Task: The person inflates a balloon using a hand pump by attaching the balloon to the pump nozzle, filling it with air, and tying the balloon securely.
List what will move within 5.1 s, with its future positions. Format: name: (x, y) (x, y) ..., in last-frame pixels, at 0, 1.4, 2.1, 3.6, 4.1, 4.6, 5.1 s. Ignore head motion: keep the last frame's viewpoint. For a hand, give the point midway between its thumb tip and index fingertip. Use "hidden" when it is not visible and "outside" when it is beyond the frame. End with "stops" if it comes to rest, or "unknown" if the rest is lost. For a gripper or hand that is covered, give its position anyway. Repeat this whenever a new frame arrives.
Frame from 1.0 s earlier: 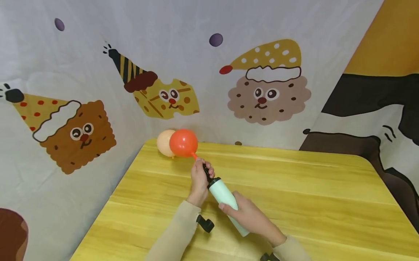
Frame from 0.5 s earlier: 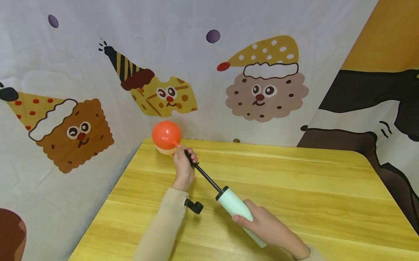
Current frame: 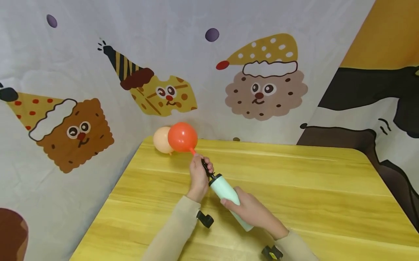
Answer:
red balloon: (183, 137) (186, 138) (175, 140) (186, 141) (187, 142) (189, 142) (176, 144)
mint green hand pump: (226, 193) (227, 192) (243, 207) (231, 199) (227, 193) (231, 193) (237, 200)
left hand: (202, 156) (205, 156) (193, 150) (204, 158) (207, 159) (210, 157) (200, 154)
right hand: (227, 200) (228, 199) (245, 214) (234, 205) (229, 200) (234, 198) (241, 207)

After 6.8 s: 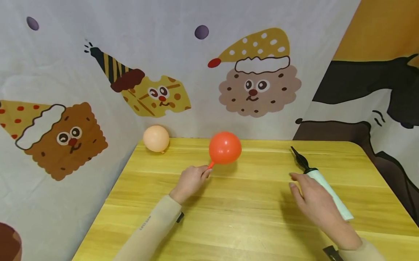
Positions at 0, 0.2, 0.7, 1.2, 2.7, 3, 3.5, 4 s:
red balloon: (225, 148) (230, 151) (243, 157) (249, 149) (224, 163) (218, 168) (208, 167) (195, 172)
left hand: (210, 175) (216, 178) (229, 184) (233, 182) (237, 180) (232, 183) (221, 177) (211, 179)
right hand: (292, 181) (260, 184) (233, 176) (236, 168) (233, 189) (232, 191) (237, 193) (238, 193)

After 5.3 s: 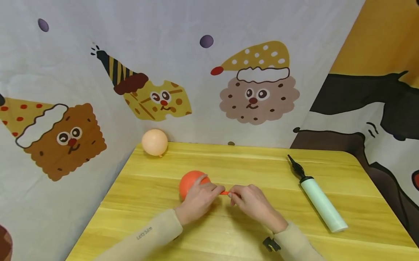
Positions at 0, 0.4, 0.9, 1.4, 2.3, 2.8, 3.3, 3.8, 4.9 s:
red balloon: (194, 186) (199, 189) (189, 177) (193, 175) (215, 222) (223, 212) (225, 193) (204, 189) (213, 210)
left hand: (219, 192) (229, 197) (220, 179) (221, 176) (238, 189) (235, 173) (225, 160) (227, 174) (223, 172)
right hand: (230, 199) (232, 200) (245, 196) (256, 188) (247, 155) (241, 158) (237, 167) (241, 165) (242, 176)

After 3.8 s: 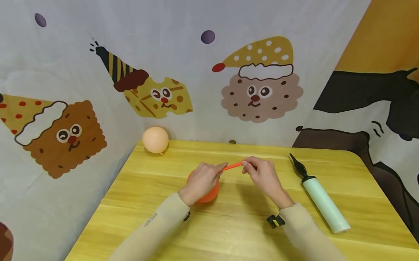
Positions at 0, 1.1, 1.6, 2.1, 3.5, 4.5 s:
red balloon: (205, 188) (214, 210) (222, 193) (216, 189) (224, 199) (220, 211)
left hand: (228, 173) (224, 171) (228, 162) (237, 173) (238, 177) (233, 182)
right hand: (243, 164) (243, 175) (239, 183) (233, 182) (241, 171) (234, 182)

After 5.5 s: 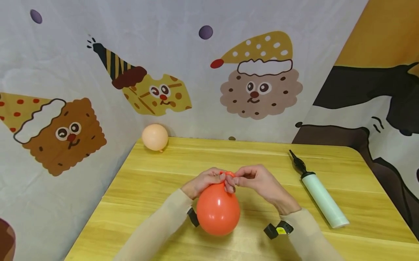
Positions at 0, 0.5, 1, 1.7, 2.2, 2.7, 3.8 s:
red balloon: (218, 210) (214, 210) (213, 211) (213, 208) (220, 207) (222, 208) (225, 202)
left hand: (230, 181) (228, 182) (228, 185) (225, 180) (229, 178) (232, 178) (234, 172)

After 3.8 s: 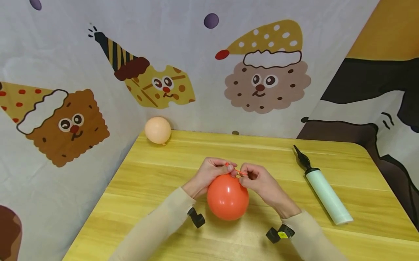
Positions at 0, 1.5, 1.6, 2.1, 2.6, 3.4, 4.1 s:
red balloon: (228, 197) (228, 198) (227, 198) (223, 202) (218, 204) (225, 199) (228, 185)
right hand: (242, 181) (244, 170) (244, 170) (242, 173) (241, 174) (240, 172) (242, 171)

